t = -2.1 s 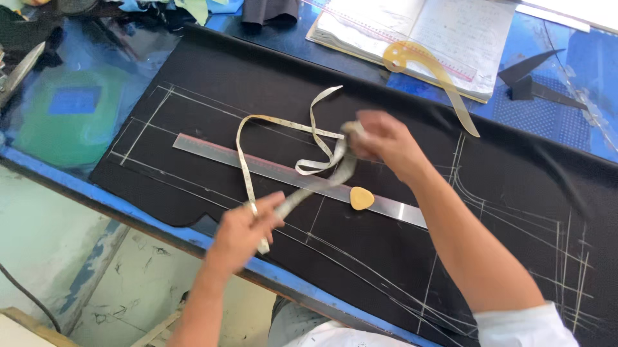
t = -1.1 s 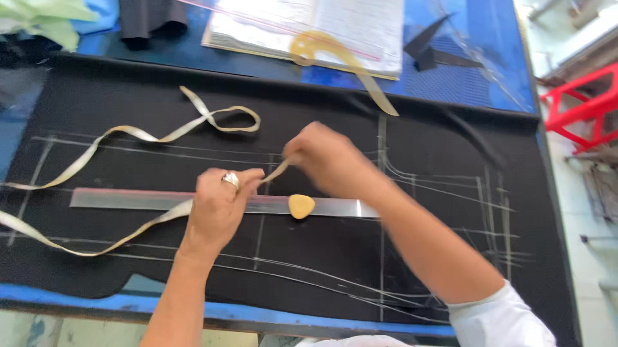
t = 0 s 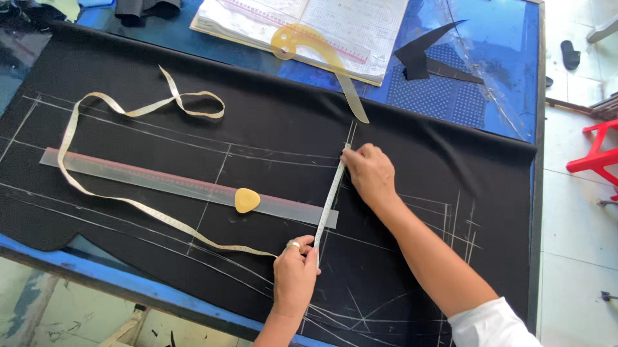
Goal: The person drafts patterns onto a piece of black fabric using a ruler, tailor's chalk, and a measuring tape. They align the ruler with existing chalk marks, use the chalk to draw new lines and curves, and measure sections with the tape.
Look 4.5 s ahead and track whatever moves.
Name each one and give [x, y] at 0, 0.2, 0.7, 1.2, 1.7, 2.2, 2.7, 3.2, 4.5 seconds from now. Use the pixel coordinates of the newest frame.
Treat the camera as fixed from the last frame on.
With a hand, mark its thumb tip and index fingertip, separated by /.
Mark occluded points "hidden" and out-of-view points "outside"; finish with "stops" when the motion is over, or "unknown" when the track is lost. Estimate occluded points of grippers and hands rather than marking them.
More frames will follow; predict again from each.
white and yellow measuring tape: [111, 199] [110, 199] [112, 196] [116, 197] [171, 227] [165, 227] [164, 229] [144, 208] [133, 194]
left hand: [314, 248]/[314, 241] [313, 249]/[312, 243] [312, 247]/[313, 242] [312, 251]/[310, 240] [294, 312]/[295, 315] [300, 318]/[301, 315] [297, 315]/[296, 327] [319, 241]/[321, 231] [322, 238]/[324, 231]
right hand: [345, 157]/[347, 156] [342, 162]/[343, 152] [342, 160]/[343, 146] [341, 159]/[341, 148] [329, 187]/[341, 148] stops

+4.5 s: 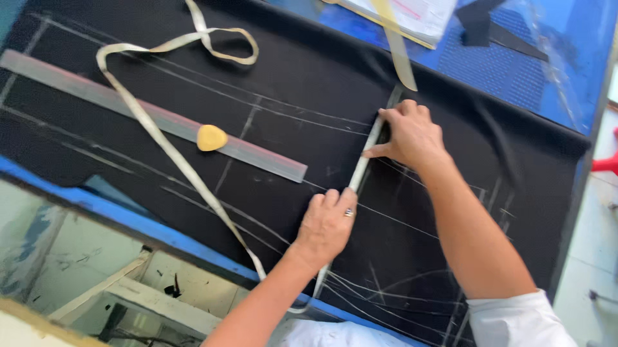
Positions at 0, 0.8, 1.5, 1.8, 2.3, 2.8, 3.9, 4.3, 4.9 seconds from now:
white and yellow measuring tape: [159, 137] [167, 131] [165, 139] [168, 141] [173, 143] [188, 52] [181, 8] [198, 23] [374, 11]
long clear ruler with red edge: [154, 117] [154, 117] [154, 117] [154, 117] [154, 117] [170, 124] [152, 140] [157, 157] [214, 117]
yellow triangular tailor's chalk: [211, 138] [259, 135] [368, 189] [386, 197] [390, 234] stops
left hand: [353, 208]/[355, 201] [349, 213]/[350, 209] [347, 208]/[355, 194] [347, 206]/[357, 194] [306, 295]/[301, 295] [106, 47]/[107, 49] [171, 22]/[166, 19] [227, 32]/[227, 39] outside
right hand: [366, 158]/[381, 114] [251, 148]/[256, 133] [364, 190]/[364, 187] [386, 203]/[390, 200] [388, 241]/[396, 226] [287, 187]/[298, 173] [299, 216]/[299, 223] [296, 241]/[293, 256] [336, 243]/[324, 264]

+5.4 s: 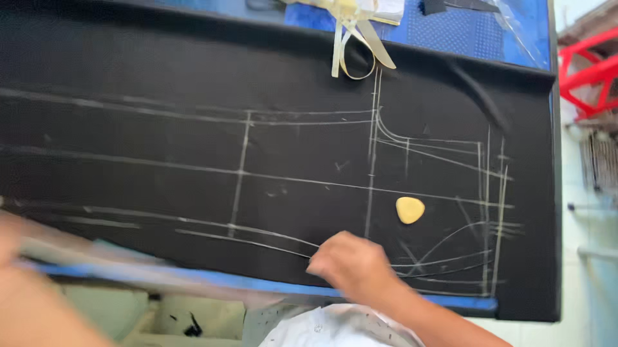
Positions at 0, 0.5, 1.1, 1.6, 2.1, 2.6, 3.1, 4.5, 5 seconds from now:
long clear ruler with red edge: [164, 275] [363, 262] [362, 264] [361, 262] [361, 264] [346, 265] [190, 234] [210, 256] [187, 255]
yellow triangular tailor's chalk: [409, 210] [410, 218] [384, 216] [384, 216] [388, 230] [378, 224] [235, 215] [240, 157] [228, 158]
left hand: [18, 180]/[50, 164] [357, 285]/[342, 265] [357, 290]/[344, 272] [355, 290]/[342, 272] [355, 290]/[341, 272] [342, 292]/[327, 271] [193, 259]/[174, 238] [216, 282]/[207, 264] [191, 279]/[175, 265]
right hand: [318, 258]/[312, 269] [408, 227]/[416, 217] [382, 221]/[381, 213] [382, 220]/[381, 215] [388, 233]/[389, 229] [378, 227]/[375, 226] [232, 214]/[234, 214] [242, 160]/[238, 152] [241, 161]/[230, 150]

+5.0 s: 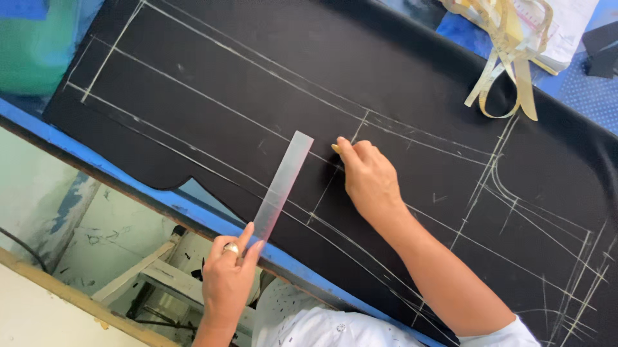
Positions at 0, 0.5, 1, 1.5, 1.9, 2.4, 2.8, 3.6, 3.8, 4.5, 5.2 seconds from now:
long clear ruler with red edge: [265, 222] [305, 188] [314, 183] [313, 185] [313, 187] [312, 185] [311, 186] [311, 186] [311, 186] [316, 183] [315, 182]
yellow triangular tailor's chalk: [336, 147] [382, 179] [347, 162] [348, 163] [340, 171] [349, 171] [320, 248] [319, 247] [319, 247] [340, 191] [338, 190]
left hand: [258, 244]/[249, 225] [298, 210]/[292, 188] [306, 206]/[302, 187] [304, 205]/[301, 189] [305, 206]/[300, 188] [300, 220]/[299, 186] [301, 219]/[301, 187] [301, 218]/[301, 185] [301, 218]/[301, 185] [307, 211]/[304, 182] [309, 212]/[306, 183]
right hand: [346, 155]/[342, 141] [384, 185]/[384, 182] [349, 164]/[351, 138] [348, 166]/[352, 161] [336, 176]/[343, 167] [346, 172]/[350, 166] [316, 256]/[319, 248] [316, 254]/[322, 248] [316, 253]/[322, 248] [337, 195]/[342, 190] [336, 196]/[341, 187]

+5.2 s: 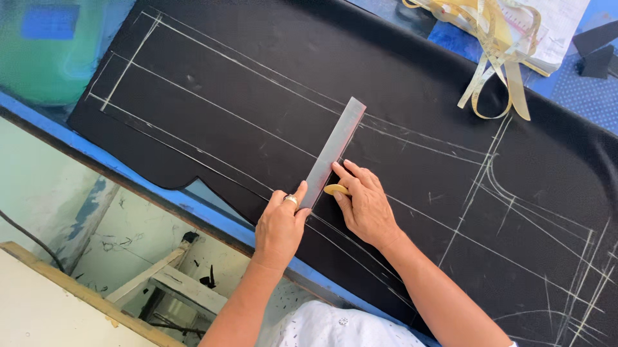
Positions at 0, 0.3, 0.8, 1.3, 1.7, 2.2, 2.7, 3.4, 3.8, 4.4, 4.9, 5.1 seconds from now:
long clear ruler with red edge: [314, 183] [315, 182] [300, 212] [308, 196] [308, 197] [306, 200] [309, 197] [304, 204] [295, 210] [295, 197] stops
yellow triangular tailor's chalk: [335, 189] [336, 190] [335, 187] [377, 98] [377, 102] [395, 87] [381, 108] [384, 178] [402, 126] [393, 70] [403, 76] [388, 107]
left hand: [308, 212]/[305, 184] [309, 212]/[305, 186] [346, 128]/[357, 119] [344, 122]/[360, 115] [342, 124]/[361, 114] [340, 122]/[357, 112] [350, 121]/[363, 109] [350, 132]/[344, 135] [328, 155]/[334, 139] [319, 154]/[325, 136] stops
right hand: [333, 194]/[337, 186] [332, 192]/[338, 187] [332, 191]/[338, 185] [380, 103]/[380, 93] [381, 105]/[381, 97] [396, 88]/[396, 90] [384, 108]/[392, 99] [378, 184]/[393, 163] [397, 126]/[396, 140] [387, 74]/[390, 79] [399, 81]/[398, 86] [389, 104]/[390, 116]

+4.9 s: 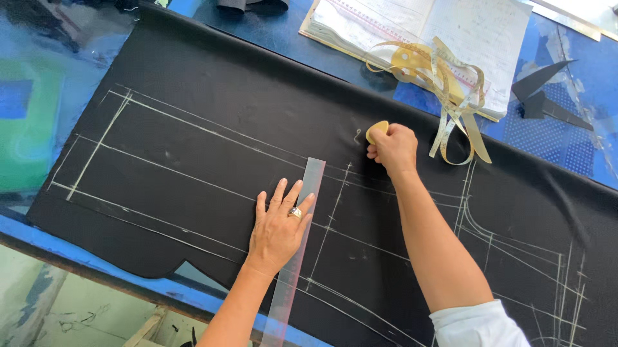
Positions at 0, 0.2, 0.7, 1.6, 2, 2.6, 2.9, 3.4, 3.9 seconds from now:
long clear ruler with red edge: [293, 258] [293, 258] [293, 256] [264, 261] [332, 231] [417, 193] [417, 187] [407, 183] [411, 183]
yellow triangular tailor's chalk: [377, 131] [369, 162] [339, 337] [415, 142] [419, 282] [520, 178] [513, 173] [487, 210] [416, 166]
left hand: [310, 215]/[313, 196] [310, 215]/[313, 196] [307, 241]/[290, 218] [261, 260]/[254, 229] unknown
right hand: [374, 136]/[373, 139] [369, 160]/[371, 170] [338, 344]/outside [411, 143]/[403, 150] [419, 283]/[408, 258] [516, 179]/[511, 183] [507, 172]/[505, 176] [483, 207]/[487, 200] [416, 170]/[417, 163]

